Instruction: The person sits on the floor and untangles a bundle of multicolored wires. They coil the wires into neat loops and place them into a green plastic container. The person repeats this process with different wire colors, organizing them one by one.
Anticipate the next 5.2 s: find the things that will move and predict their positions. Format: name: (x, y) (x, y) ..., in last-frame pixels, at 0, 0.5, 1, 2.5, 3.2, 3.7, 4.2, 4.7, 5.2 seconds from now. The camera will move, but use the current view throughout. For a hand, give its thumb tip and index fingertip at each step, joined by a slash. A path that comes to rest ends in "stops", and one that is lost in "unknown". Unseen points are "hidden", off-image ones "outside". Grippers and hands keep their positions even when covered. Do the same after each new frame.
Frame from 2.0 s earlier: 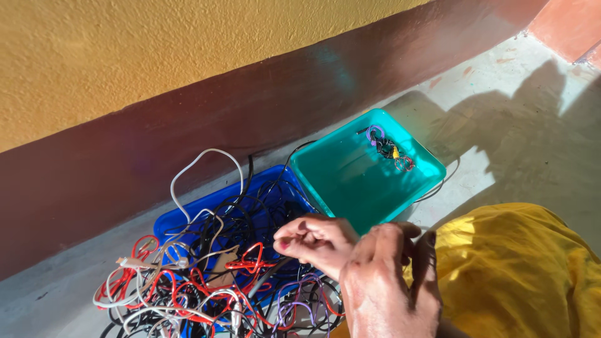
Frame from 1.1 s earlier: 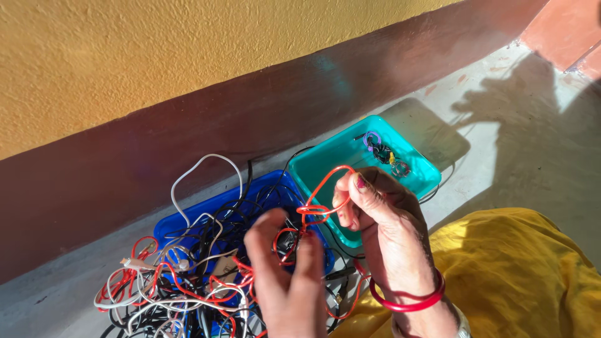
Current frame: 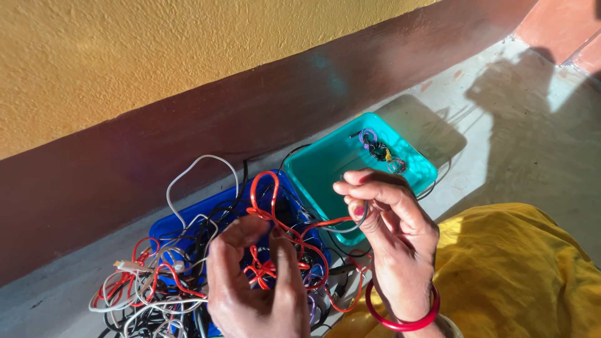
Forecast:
red cable: (274, 223) (312, 268) hidden hidden hidden hidden hidden hidden hidden
black cable: (353, 223) (365, 235) (417, 251) outside outside hidden hidden hidden hidden
left hand: (274, 237)/(258, 228) (339, 246)/(309, 216) (417, 329)/(393, 285) outside outside outside outside unknown
right hand: (357, 206)/(355, 190) (364, 221)/(371, 209) (364, 196)/(373, 184) outside unknown

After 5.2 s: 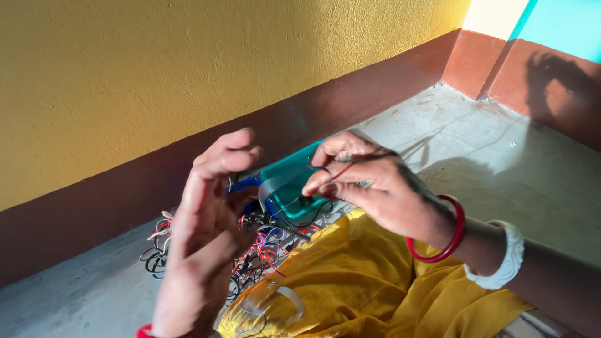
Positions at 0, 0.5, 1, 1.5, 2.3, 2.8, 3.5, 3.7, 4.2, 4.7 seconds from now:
black cable: (300, 211) (345, 255) (338, 241) (361, 232) (352, 223) (340, 221) (312, 222) (322, 229) (316, 245) (316, 252)
left hand: (266, 219)/(255, 169) (309, 245)/(305, 223) (316, 254)/(294, 246) (230, 228)/(234, 225) (263, 225)/(280, 231) (310, 243)/(314, 231) (319, 252)/(318, 239) (324, 258)/(323, 245) (269, 230)/(290, 223) (284, 247)/(302, 247)
right hand: (326, 196)/(316, 191) (325, 207)/(311, 205) (324, 219)/(314, 211) (370, 186)/(360, 186) (349, 190)/(340, 185) (334, 197)/(324, 194) (321, 212)/(313, 209) (321, 214)/(313, 213) (316, 240)/(319, 238) (315, 242)/(315, 236)

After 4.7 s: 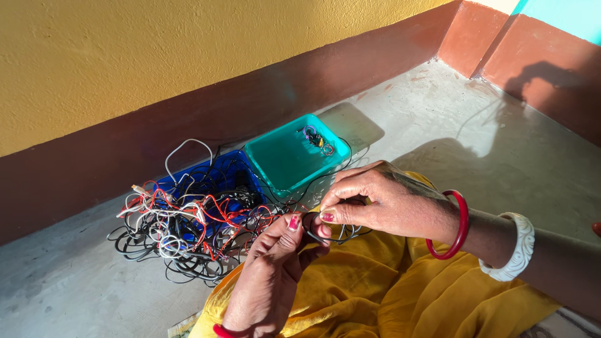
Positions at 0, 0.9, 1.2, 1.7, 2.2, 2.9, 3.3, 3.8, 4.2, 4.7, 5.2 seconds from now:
black cable: (329, 230) (341, 236) (339, 229) (306, 216) (322, 239) (321, 231) (297, 203) (240, 182) (314, 216) (324, 213) (269, 189)
left hand: (293, 224)/(312, 224) (327, 243)/(344, 257) (306, 232)/(317, 243) (296, 211)/(294, 211) (321, 245)/(330, 249) (298, 225)/(319, 245) (271, 208)/(283, 220) (202, 177)/(213, 161) (307, 212)/(321, 219) (304, 217)/(335, 234) (233, 202)/(271, 191)
right hand: (330, 219)/(328, 213) (338, 195)/(334, 198) (344, 192)/(336, 197) (335, 248)/(320, 226) (334, 226)/(329, 221) (332, 215)/(313, 209) (331, 247)/(306, 219) (321, 230)/(304, 213) (331, 205)/(321, 199) (341, 185)/(331, 184) (338, 203)/(328, 186)

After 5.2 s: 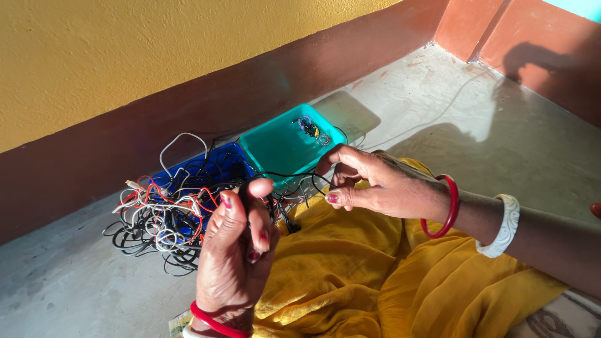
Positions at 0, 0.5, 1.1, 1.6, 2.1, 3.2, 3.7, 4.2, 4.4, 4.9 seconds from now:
black cable: (261, 183) (289, 190) (302, 193) (281, 184) (316, 209) (289, 194) (315, 208) (251, 165) (272, 165) (307, 222)
left hand: (225, 197)/(264, 186) (292, 196)/(302, 186) (306, 205)/(307, 214) (275, 189)/(281, 190) (293, 209)/(314, 223) (292, 192)/(291, 166) (293, 203)/(333, 214) (248, 179)/(254, 137) (284, 183)/(270, 140) (294, 217)/(311, 245)
right hand: (333, 196)/(323, 179) (323, 231)/(312, 220) (332, 190)/(327, 182) (336, 184)/(331, 191) (339, 174)/(337, 172) (341, 253)/(331, 233) (346, 178)/(344, 179) (344, 239)/(322, 232) (358, 270)/(354, 267) (346, 199)/(344, 197)

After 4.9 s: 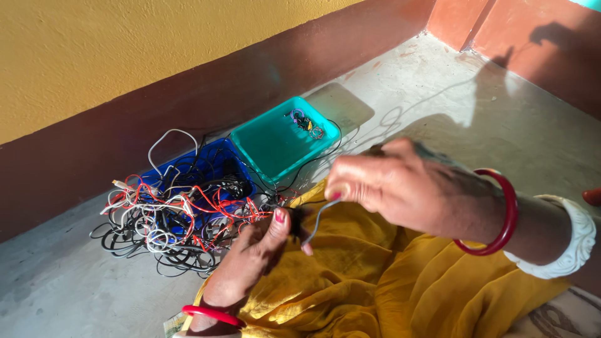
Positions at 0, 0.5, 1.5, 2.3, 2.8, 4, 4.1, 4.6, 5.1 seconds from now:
black cable: (299, 221) (280, 204) (303, 199) (262, 198) (275, 213) (314, 249) (310, 250) (264, 201) (305, 235)
left hand: (285, 215)/(304, 243) (285, 228)/(303, 192) (301, 214)/(324, 211) (279, 212)/(277, 197) (278, 242)/(302, 199) (299, 260)/(324, 274) (291, 259)/(316, 273) (292, 223)/(284, 189) (276, 240)/(313, 244)
right hand: (337, 196)/(335, 194) (344, 170)/(339, 172) (331, 188)/(319, 182) (311, 215)/(299, 204) (312, 215)/(307, 216) (317, 221)/(322, 216) (327, 194)/(328, 201) (319, 249)/(327, 240) (332, 202)/(314, 206)

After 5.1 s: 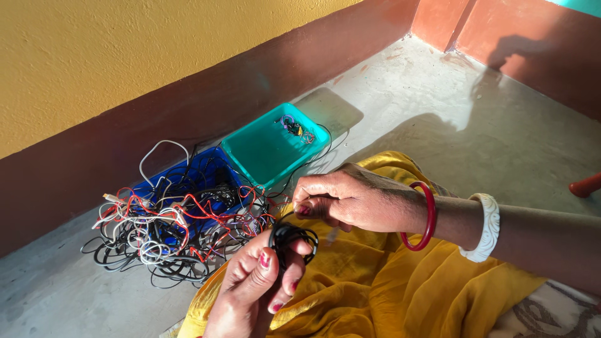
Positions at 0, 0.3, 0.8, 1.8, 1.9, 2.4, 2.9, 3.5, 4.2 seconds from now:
black cable: (292, 240) (230, 219) (283, 224) (295, 227) (297, 226) (304, 225) (315, 234) stops
left hand: (263, 246)/(300, 248) (203, 234)/(239, 207) (273, 225)/(288, 241) (301, 239)/(306, 223) (301, 236)/(304, 223) (305, 235)/(307, 224) (291, 231)/(308, 228) (287, 229)/(304, 232) (302, 240)/(308, 233)
right hand: (318, 205)/(301, 210) (305, 220)/(304, 214) (303, 248)/(303, 231) (308, 242)/(279, 208) (317, 235)/(292, 209) (318, 228)/(306, 215) (321, 226)/(312, 216) (313, 219)/(314, 220) (317, 220)/(316, 222)

